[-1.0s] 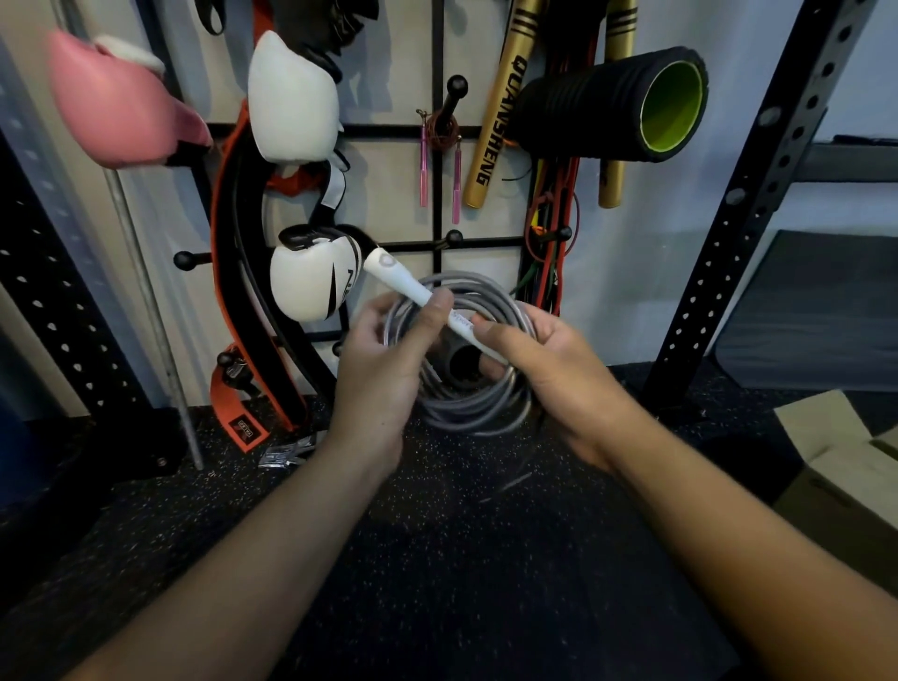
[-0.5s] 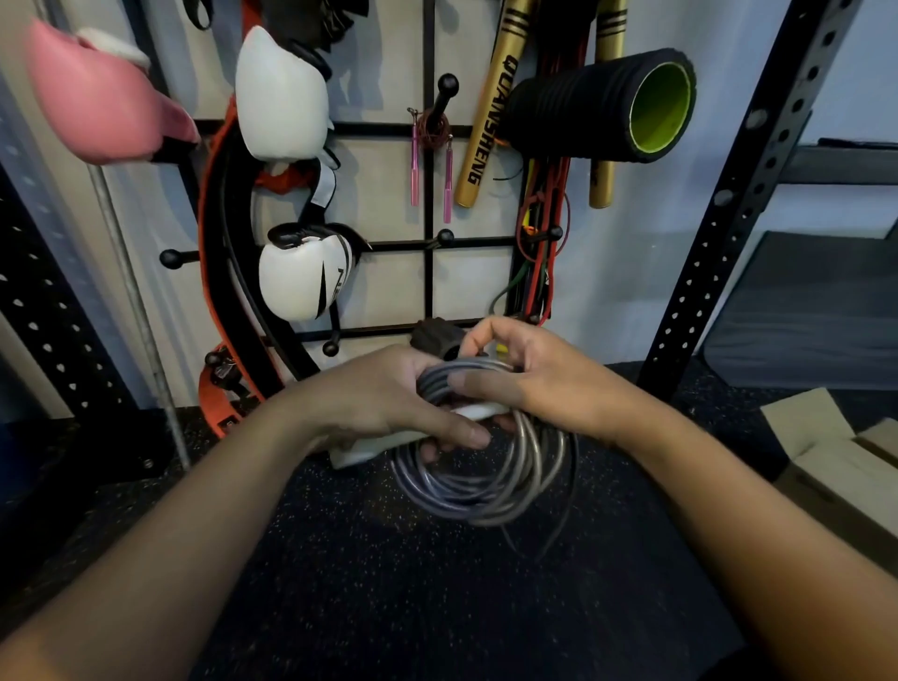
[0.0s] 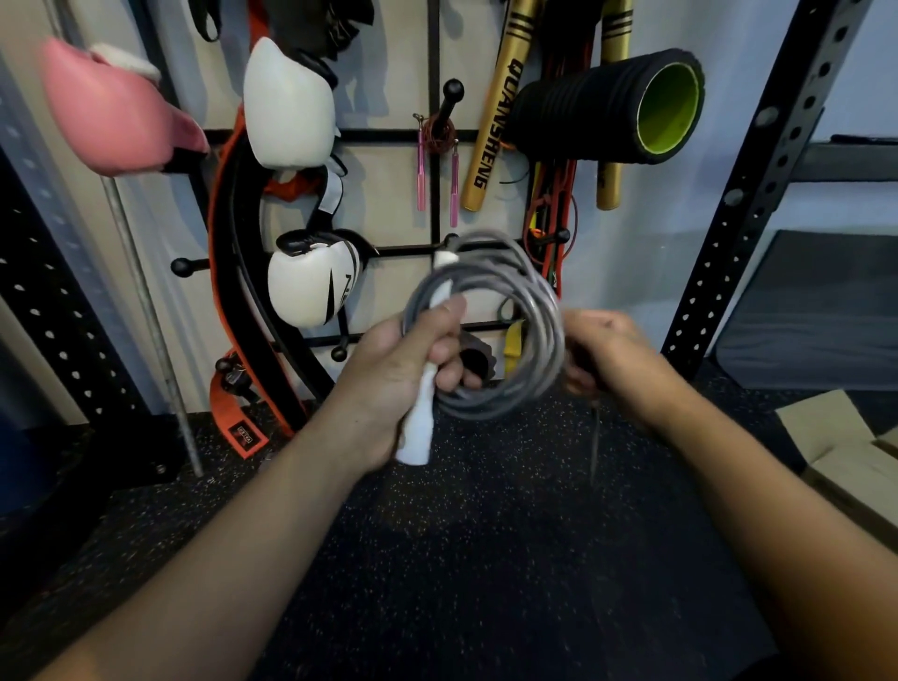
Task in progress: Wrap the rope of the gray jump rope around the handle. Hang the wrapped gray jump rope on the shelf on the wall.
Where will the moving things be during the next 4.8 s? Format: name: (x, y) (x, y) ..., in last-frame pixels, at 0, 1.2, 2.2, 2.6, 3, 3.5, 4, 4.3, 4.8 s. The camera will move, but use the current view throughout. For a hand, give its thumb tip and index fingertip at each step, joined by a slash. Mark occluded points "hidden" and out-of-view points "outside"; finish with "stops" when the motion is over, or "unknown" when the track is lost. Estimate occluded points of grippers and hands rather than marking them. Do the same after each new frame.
gray jump rope with white handle: (480, 334) (457, 405) (442, 339) (464, 355) (467, 459) (461, 355) (466, 344) (471, 271) (467, 210)
left hand: (461, 302)/(459, 326) (501, 437)/(503, 289) (431, 292)/(428, 296) (442, 293)/(394, 256) (468, 471)/(484, 412) (460, 316)/(466, 310) (458, 295)/(456, 263) (462, 212)/(463, 184) (458, 176)/(448, 155)
right hand: (551, 298)/(546, 372) (482, 393)/(495, 394) (508, 294)/(485, 357) (483, 336)/(478, 331) (451, 431)/(450, 403) (503, 314)/(482, 342) (515, 297)/(485, 318) (519, 211)/(490, 206) (494, 177)/(476, 176)

